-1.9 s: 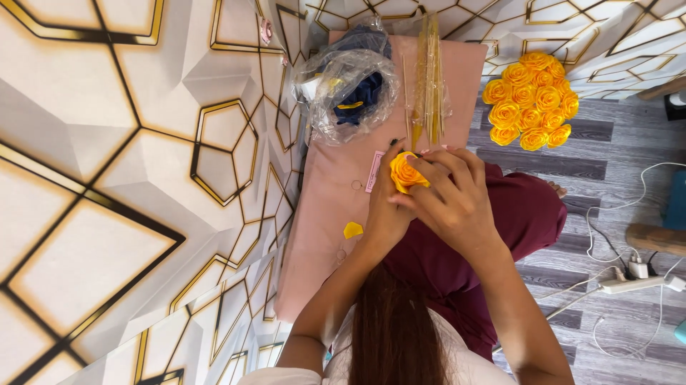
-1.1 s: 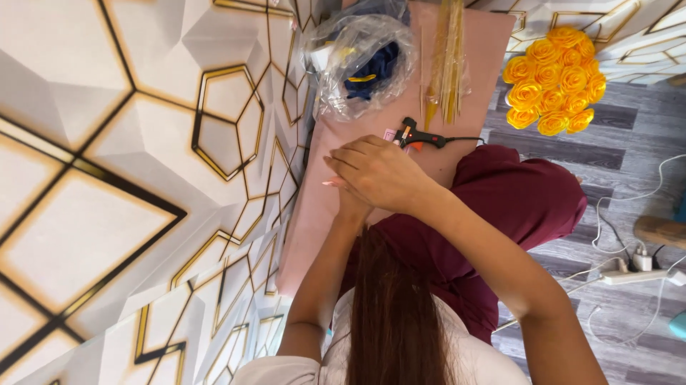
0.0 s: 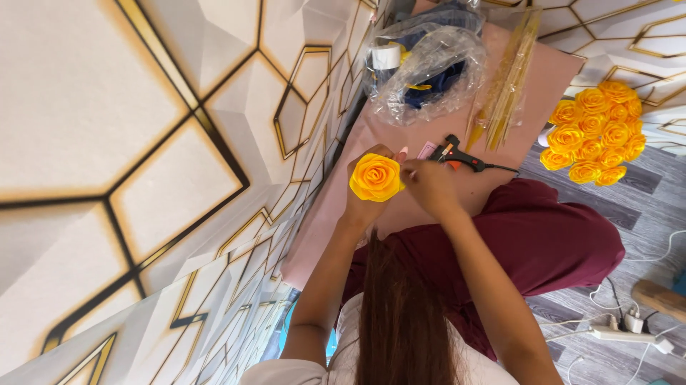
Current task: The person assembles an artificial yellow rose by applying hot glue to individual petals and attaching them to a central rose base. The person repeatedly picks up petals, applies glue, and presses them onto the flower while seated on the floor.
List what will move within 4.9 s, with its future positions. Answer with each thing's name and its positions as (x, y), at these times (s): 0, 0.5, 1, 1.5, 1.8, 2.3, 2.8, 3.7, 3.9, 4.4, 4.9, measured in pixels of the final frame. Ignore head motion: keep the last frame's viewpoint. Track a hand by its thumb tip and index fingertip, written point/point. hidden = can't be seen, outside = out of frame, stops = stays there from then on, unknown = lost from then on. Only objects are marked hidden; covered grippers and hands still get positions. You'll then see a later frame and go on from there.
yellow artificial rose: (375, 178) (430, 182) (447, 185) (444, 181) (441, 179) (416, 167) (376, 148) (403, 133) (417, 129) (433, 136) (435, 139)
yellow fabric petal: hidden (480, 184) (491, 194) (492, 194) (487, 188) (476, 152) (424, 138) (450, 145) (457, 148) (466, 158) (467, 160)
black hot glue gun: (452, 153) (452, 153) (452, 153) (452, 153) (452, 153) (452, 153) (443, 152) (533, 113) (537, 125) (520, 129) (517, 131)
left hand: (404, 165)/(396, 165) (463, 189)/(457, 169) (477, 198)/(474, 176) (475, 194)/(467, 169) (474, 189)/(469, 172) (471, 162)/(464, 157) (416, 136)/(408, 128) (439, 148)/(425, 129) (449, 150)/(439, 141) (459, 153)/(451, 154) (460, 155)/(451, 152)
right hand: (400, 175)/(399, 174) (484, 179)/(486, 169) (493, 186)/(483, 172) (507, 183)/(482, 171) (482, 195)/(477, 167) (476, 164)/(477, 157) (453, 161)/(463, 151) (518, 131)/(543, 121) (521, 145)/(544, 136) (514, 147)/(543, 134) (510, 149)/(539, 135)

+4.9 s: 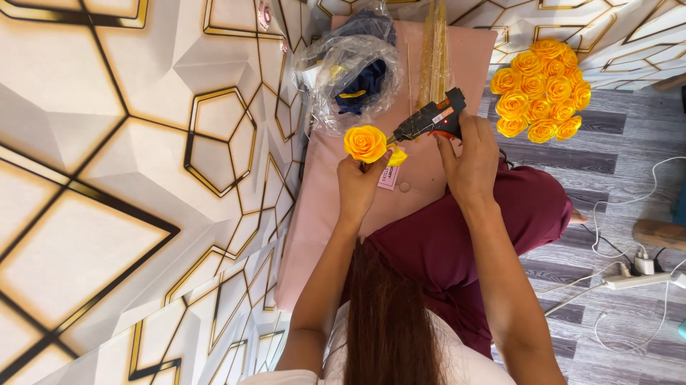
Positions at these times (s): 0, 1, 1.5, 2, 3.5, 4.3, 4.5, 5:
yellow artificial rose: (364, 143) (356, 144) (350, 142) (342, 140) (336, 143) (367, 171) (370, 160) (362, 175)
yellow fabric petal: (396, 155) (387, 155) (382, 151) (375, 147) (374, 142) (429, 157) (433, 152) (462, 159)
black hot glue gun: (435, 117) (438, 118) (439, 121) (437, 123) (393, 151) (412, 146) stops
left hand: (390, 151)/(384, 151) (382, 152)/(378, 151) (377, 150)/(374, 149) (369, 147)/(363, 145) (364, 148)/(358, 138) (413, 159)/(403, 142) (413, 164)/(408, 144) (397, 175)/(396, 158)
right hand: (437, 134)/(457, 115) (441, 133)/(460, 116) (441, 135)/(461, 118) (440, 138)/(458, 119) (410, 158)/(414, 142) (419, 169)/(422, 161) (432, 163)/(433, 159) (456, 171)/(471, 171)

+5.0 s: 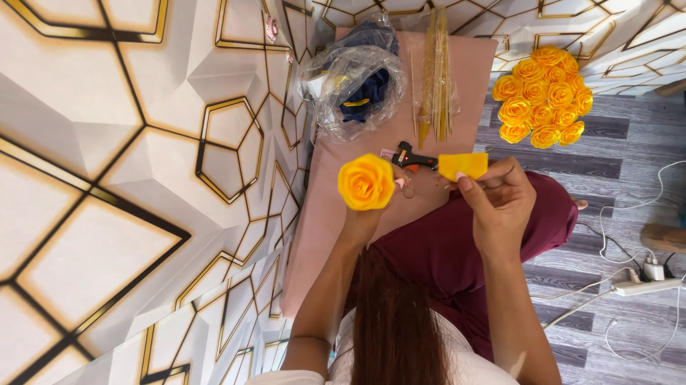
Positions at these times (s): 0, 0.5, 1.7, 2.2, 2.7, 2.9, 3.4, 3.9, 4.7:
yellow artificial rose: (366, 182) (393, 206) (382, 200) (400, 205) (409, 201) (409, 201) (411, 200) (414, 198) (409, 194)
yellow fabric petal: (463, 166) (468, 168) (448, 185) (439, 198) (438, 200) (437, 200) (438, 200) (442, 199) hidden
left hand: (400, 181)/(399, 165) (420, 220)/(418, 204) (414, 211)/(402, 198) (423, 222)/(412, 213) (430, 213)/(411, 209) (430, 213)/(412, 209) (430, 205)/(414, 203) (434, 203)/(419, 199) (433, 193)/(422, 191)
right hand: (458, 177)/(473, 177) (473, 178)/(479, 166) (459, 187)/(458, 176) (445, 198)/(442, 185) (438, 198)/(434, 186) (438, 198)/(433, 186) (438, 197)/(434, 186) (447, 198)/(437, 184) (447, 199)/(428, 182)

